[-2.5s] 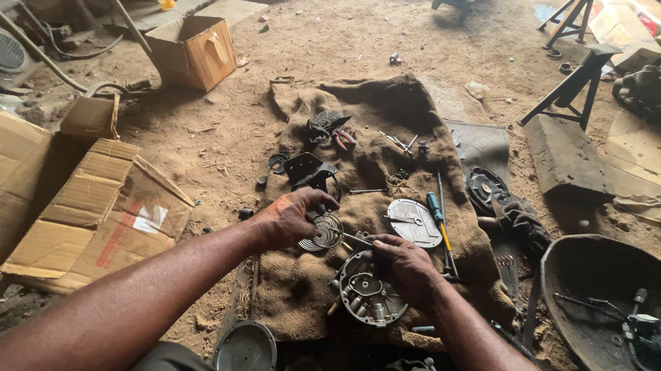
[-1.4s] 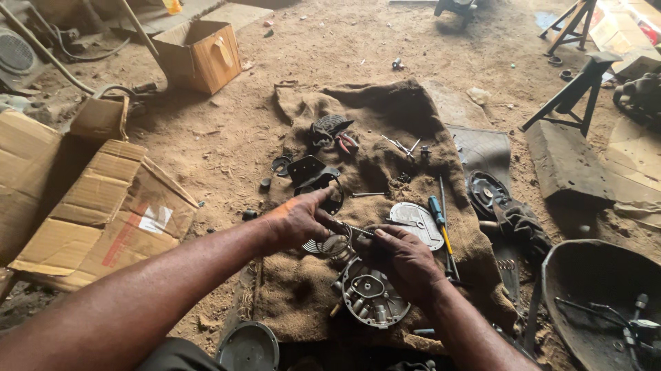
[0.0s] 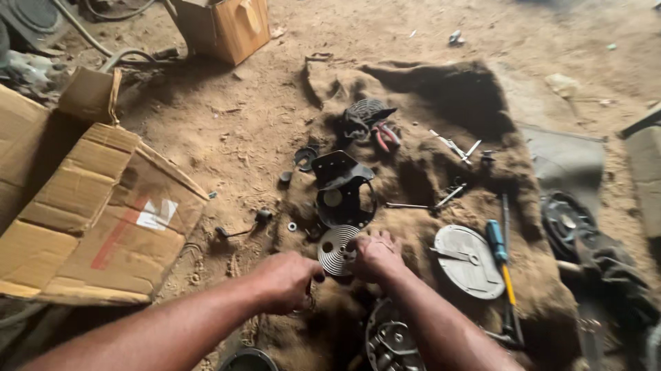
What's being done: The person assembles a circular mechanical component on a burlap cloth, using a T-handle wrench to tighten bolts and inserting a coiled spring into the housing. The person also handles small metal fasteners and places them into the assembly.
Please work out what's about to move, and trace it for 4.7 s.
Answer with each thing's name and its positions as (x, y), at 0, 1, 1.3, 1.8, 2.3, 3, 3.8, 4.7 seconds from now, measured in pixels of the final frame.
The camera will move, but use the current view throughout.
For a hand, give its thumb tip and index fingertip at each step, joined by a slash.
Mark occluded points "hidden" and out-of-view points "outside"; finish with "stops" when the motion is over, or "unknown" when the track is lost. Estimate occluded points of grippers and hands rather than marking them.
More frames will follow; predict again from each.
round metal disc with concentric grooves: (340, 250) (386, 299) (393, 284) outside outside (419, 318) (395, 354) (395, 366)
coiled metal spring: (308, 296) (257, 348) stops
left hand: (298, 287)/(313, 282) (388, 280)/(396, 267) (385, 271)/(389, 258) (304, 339)/(312, 304) (296, 343)/(308, 307) (303, 343)/(307, 311) stops
right hand: (349, 266)/(353, 250) (401, 260)/(400, 235) (422, 291)/(414, 269) (446, 325)/(440, 316) (400, 335)/(390, 321) (442, 296)/(440, 285) (410, 333)/(413, 312) outside/(401, 328)

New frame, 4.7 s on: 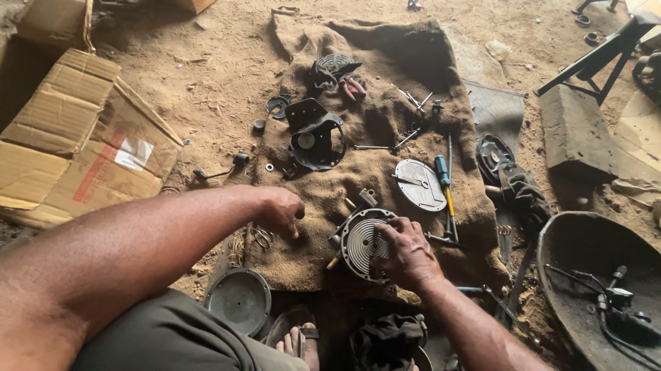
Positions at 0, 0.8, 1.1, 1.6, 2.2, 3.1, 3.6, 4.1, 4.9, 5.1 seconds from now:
left hand: (294, 238)/(294, 217) (293, 238)/(294, 216) (292, 240)/(296, 216) (293, 239)/(294, 217) (293, 240)/(293, 217) (290, 243)/(293, 217) (289, 242)/(294, 217) (285, 243)/(295, 221) (305, 146)/(301, 140) (355, 124)/(351, 113)
right hand: (373, 263)/(376, 223) (371, 265)/(369, 228) (375, 266)/(367, 228) (378, 269)/(376, 212) (382, 250)/(389, 217) (403, 228)/(402, 214) (374, 251)/(367, 241) (376, 248)/(372, 248) (466, 147)/(464, 143) (472, 121)/(467, 118)

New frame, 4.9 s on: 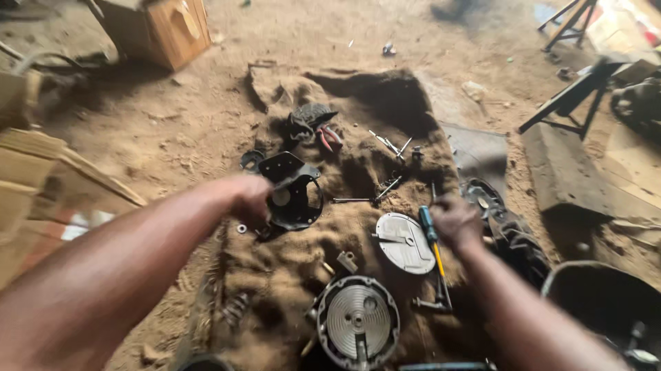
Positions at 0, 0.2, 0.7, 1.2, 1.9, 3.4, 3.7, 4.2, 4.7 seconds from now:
left hand: (268, 217)/(265, 209) (322, 188)/(318, 175) (356, 186)/(349, 177) (349, 187)/(340, 188) (360, 179)/(358, 178) (367, 172)/(367, 173) (364, 172)/(366, 175) (366, 176)/(367, 173) (366, 169)/(367, 172)
right hand: (434, 206)/(433, 201) (439, 176)/(435, 172) (412, 203)/(426, 187) (410, 204)/(419, 191) (409, 211)/(418, 199) stops

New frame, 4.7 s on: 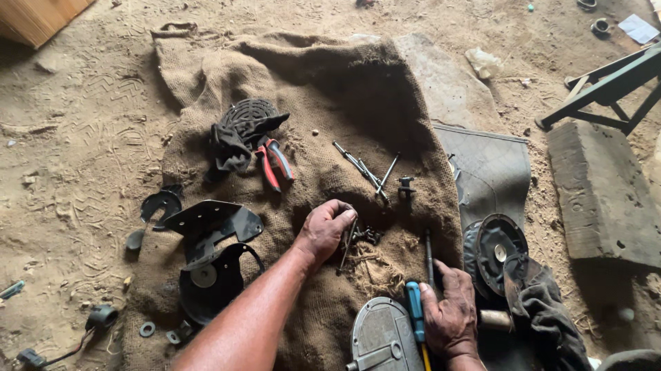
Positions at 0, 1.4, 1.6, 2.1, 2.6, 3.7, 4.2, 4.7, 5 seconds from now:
left hand: (355, 212)/(356, 216) (335, 219)/(329, 204) (307, 254)/(299, 241) (320, 278)/(318, 262) outside outside outside outside outside
right hand: (424, 286)/(437, 263) (423, 281)/(434, 258) (425, 281)/(435, 259) (424, 281)/(433, 260) outside/(387, 356) outside outside outside outside

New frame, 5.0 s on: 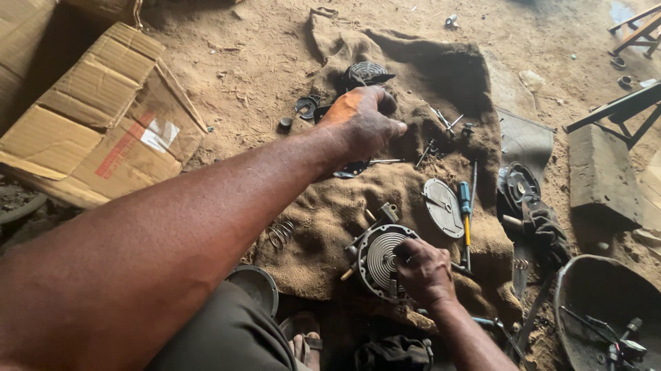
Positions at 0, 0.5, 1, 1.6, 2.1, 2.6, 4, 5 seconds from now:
left hand: (400, 129)/(391, 111) (401, 133)/(388, 111) (390, 130)/(386, 116) (387, 135)/(379, 120) (389, 138)/(385, 120) (391, 139)/(382, 123) (389, 141)/(377, 118) (386, 143)/(379, 123)
right hand: (391, 256)/(395, 258) (384, 258)/(389, 263) (389, 260)/(397, 261) (394, 262)/(400, 271) (400, 260)/(397, 264) (398, 261)/(398, 268) (395, 270)/(394, 256) (412, 244)/(415, 253)

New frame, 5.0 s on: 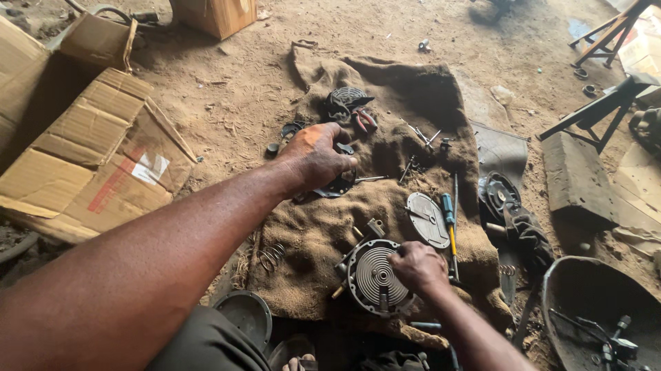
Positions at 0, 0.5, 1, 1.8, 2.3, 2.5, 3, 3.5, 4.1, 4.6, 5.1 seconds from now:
blue T-handle wrench: (427, 326) (427, 326) (427, 326) (459, 302) (592, 307) (545, 358) (548, 351) hidden (533, 334) outside outside
left hand: (353, 161)/(346, 144) (350, 167)/(342, 147) (352, 167)/(345, 151) (368, 177)/(361, 154) (376, 236)/(378, 213) (369, 256)/(376, 246) (372, 252)/(376, 235) (362, 234)/(362, 218) (355, 232)/(352, 215) (351, 233)/(348, 214) (347, 231)/(344, 216)
right hand: (393, 255)/(397, 263) (376, 276)/(369, 255) (399, 258)/(402, 251) outside (442, 228)/(431, 222) (422, 241)/(408, 238) (399, 254)/(402, 244) (391, 262)/(402, 252) (397, 257)/(406, 240) (396, 255)/(400, 244) (396, 251)/(404, 243)

